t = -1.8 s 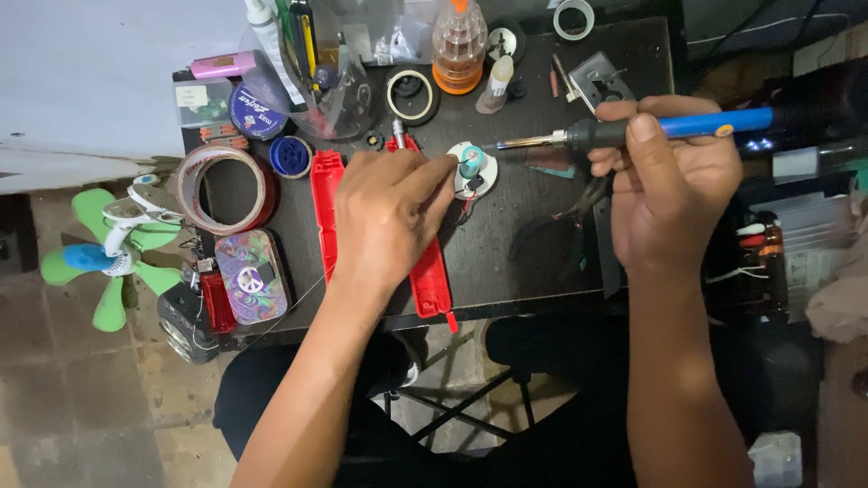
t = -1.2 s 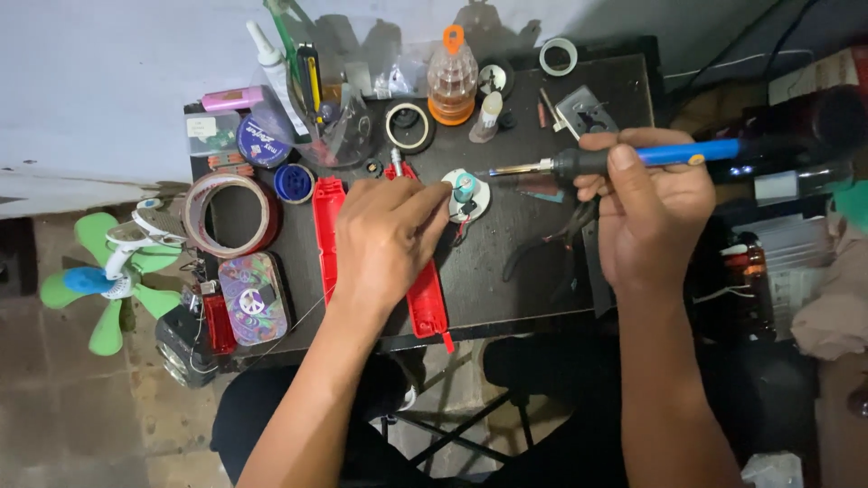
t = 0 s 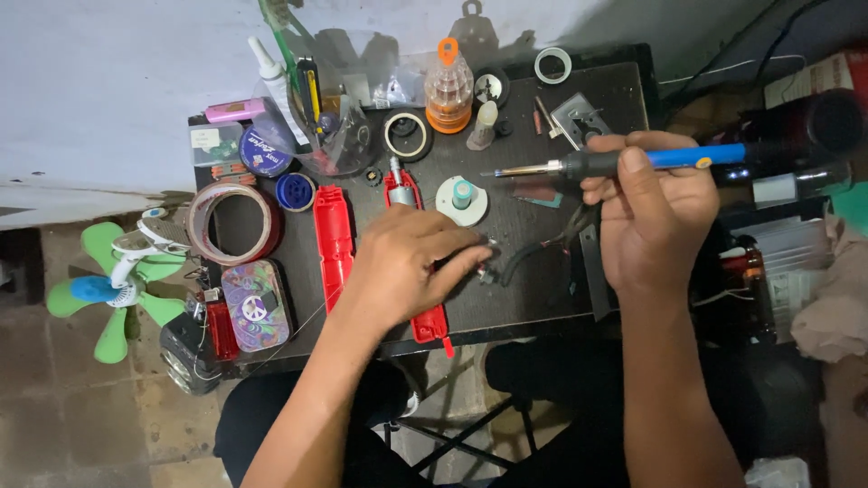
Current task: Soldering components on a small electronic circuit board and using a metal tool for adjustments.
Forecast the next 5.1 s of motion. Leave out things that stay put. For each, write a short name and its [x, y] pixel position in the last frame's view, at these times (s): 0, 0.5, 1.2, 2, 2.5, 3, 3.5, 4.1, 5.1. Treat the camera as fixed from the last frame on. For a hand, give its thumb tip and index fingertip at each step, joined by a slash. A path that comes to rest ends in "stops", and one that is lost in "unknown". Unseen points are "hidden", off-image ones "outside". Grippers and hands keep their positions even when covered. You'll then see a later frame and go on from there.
blue and black soldering iron: [613, 163] [700, 150] [692, 144] [672, 142] [630, 142] [614, 124] [619, 140] stops
flat metal cutter blade: [594, 272] [594, 272] [594, 272] [594, 272] [594, 272] [594, 272] [594, 272] [613, 240] [553, 163]
teal cylindrical battery: [462, 194] [462, 194] [474, 221] [472, 205] [474, 202] [470, 197] [468, 202] [466, 207] [473, 187]
small circuit board with red and black wires: [484, 272] [481, 292] stops
left hand: [488, 254]/[479, 239] [476, 206]/[460, 186] [482, 220]/[476, 203] [480, 218]/[469, 199] [485, 220]/[470, 196] [485, 217]/[470, 180] [483, 217]/[472, 183] [470, 234]/[459, 173] [490, 200]/[479, 168]
right hand: [625, 153]/[627, 141] [734, 154]/[724, 132] [726, 152]/[710, 135] [693, 149]/[683, 137] [648, 150]/[638, 143] [637, 136]/[630, 126] [604, 258]/[612, 248] [612, 245]/[620, 227] [516, 170]/[517, 181]

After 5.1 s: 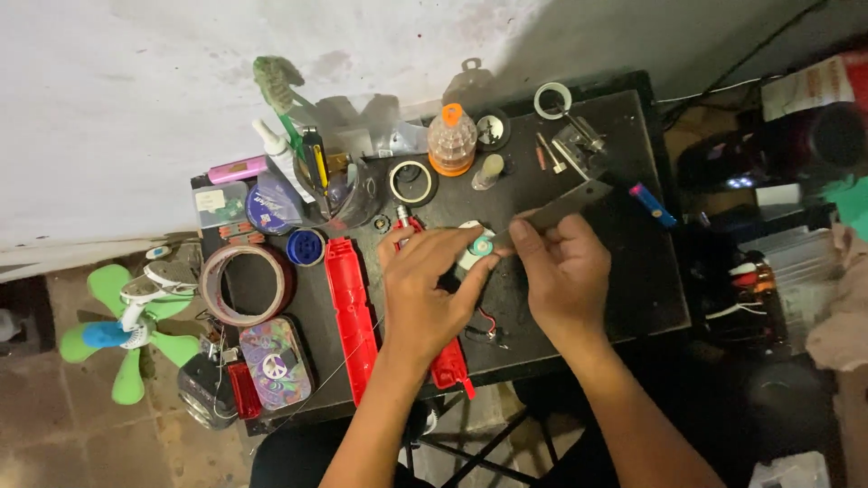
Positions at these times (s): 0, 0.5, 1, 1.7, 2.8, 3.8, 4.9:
flat metal cutter blade: [557, 210] [546, 216] [543, 215] [541, 211] [539, 213] [537, 211] [530, 208]
right hand: [521, 220]/[522, 228] [505, 228]/[512, 229] [505, 228]/[510, 232] [503, 224]/[509, 226] [503, 224]/[511, 234] [501, 224]/[506, 228] [494, 222]/[504, 232]

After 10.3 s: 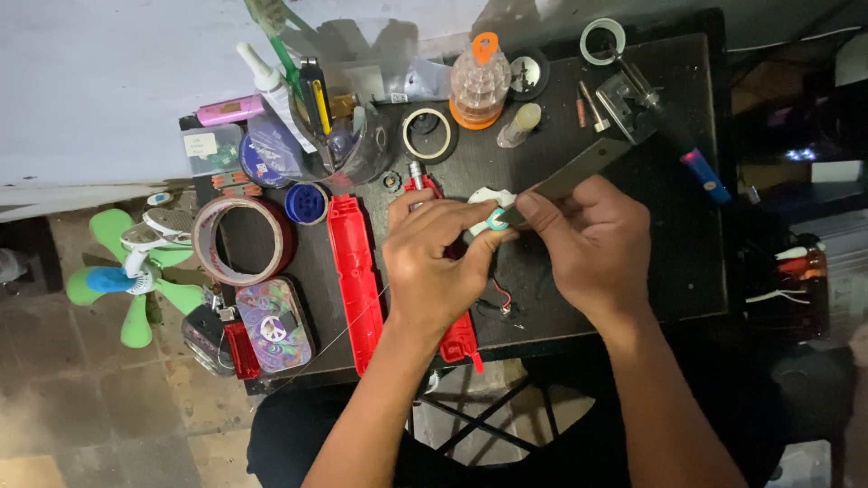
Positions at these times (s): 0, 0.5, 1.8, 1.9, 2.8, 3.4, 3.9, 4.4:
flat metal cutter blade: [567, 175] [564, 178] [664, 168] [670, 170] [718, 171] [585, 179] [573, 178] [573, 181]
left hand: [514, 224]/[496, 212] [507, 222]/[493, 213] [517, 231]/[511, 223] [518, 236]/[511, 234] [591, 446]/[617, 448] [530, 235]/[509, 203] [527, 232]/[507, 209] [524, 230]/[504, 209]
right hand: [519, 190]/[530, 196] [521, 194]/[533, 200] [630, 179]/[621, 169] [639, 182]/[629, 169] [669, 173]/[665, 187] [549, 197]/[548, 191] [545, 200]/[543, 201] [541, 195]/[540, 199]

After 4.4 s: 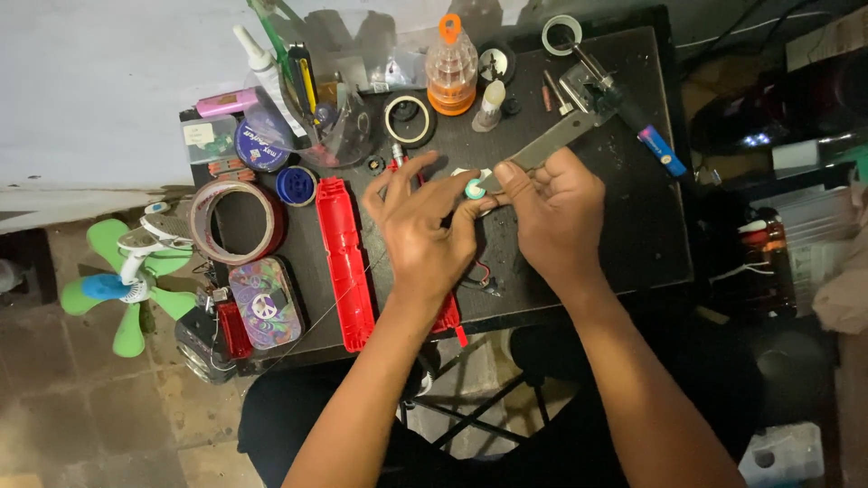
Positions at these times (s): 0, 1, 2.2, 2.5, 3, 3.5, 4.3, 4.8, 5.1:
flat metal cutter blade: [537, 149] [534, 150] [533, 150] [532, 150] [531, 149] [533, 149] [601, 133] [637, 138] [601, 140]
left hand: [495, 196]/[476, 177] [493, 196]/[476, 178] [492, 196]/[473, 177] [493, 197]/[474, 177] [493, 196]/[474, 176] [494, 196]/[473, 177] [499, 198]/[483, 171] [497, 194]/[477, 199] [492, 194]/[466, 180]
right hand: [509, 163]/[509, 169] [504, 164]/[507, 166] [503, 160]/[505, 161] [498, 163]/[501, 166] [501, 162]/[503, 163] [499, 164]/[503, 163] [563, 139]/[562, 138] [601, 141]/[593, 141] [561, 167]/[574, 158]

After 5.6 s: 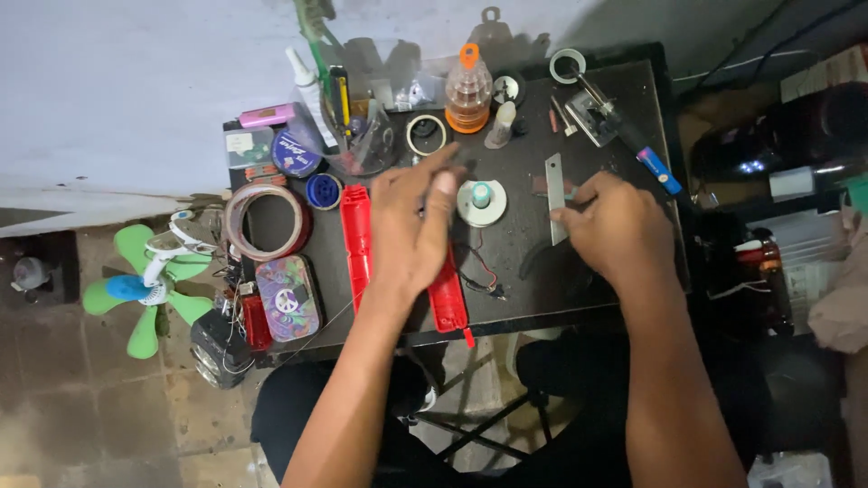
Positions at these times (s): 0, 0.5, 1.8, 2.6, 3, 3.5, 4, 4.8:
flat metal cutter blade: [556, 198] [554, 210] [559, 229] stops
thin solder wire: [342, 309] [294, 358] [446, 128] [477, 130] [475, 122] [486, 115] stops
left hand: [448, 179]/[456, 145] [424, 251]/[407, 236] [427, 135]/[455, 115] [464, 134]/[478, 121] [459, 122]/[467, 125] [475, 124]/[484, 111] stops
right hand: [564, 217]/[577, 204] [570, 202]/[582, 192] [501, 143]/[516, 94] [488, 137]/[497, 113] [489, 142]/[490, 114] [487, 130]/[493, 113] [491, 139]/[494, 110] [492, 141]/[492, 114]

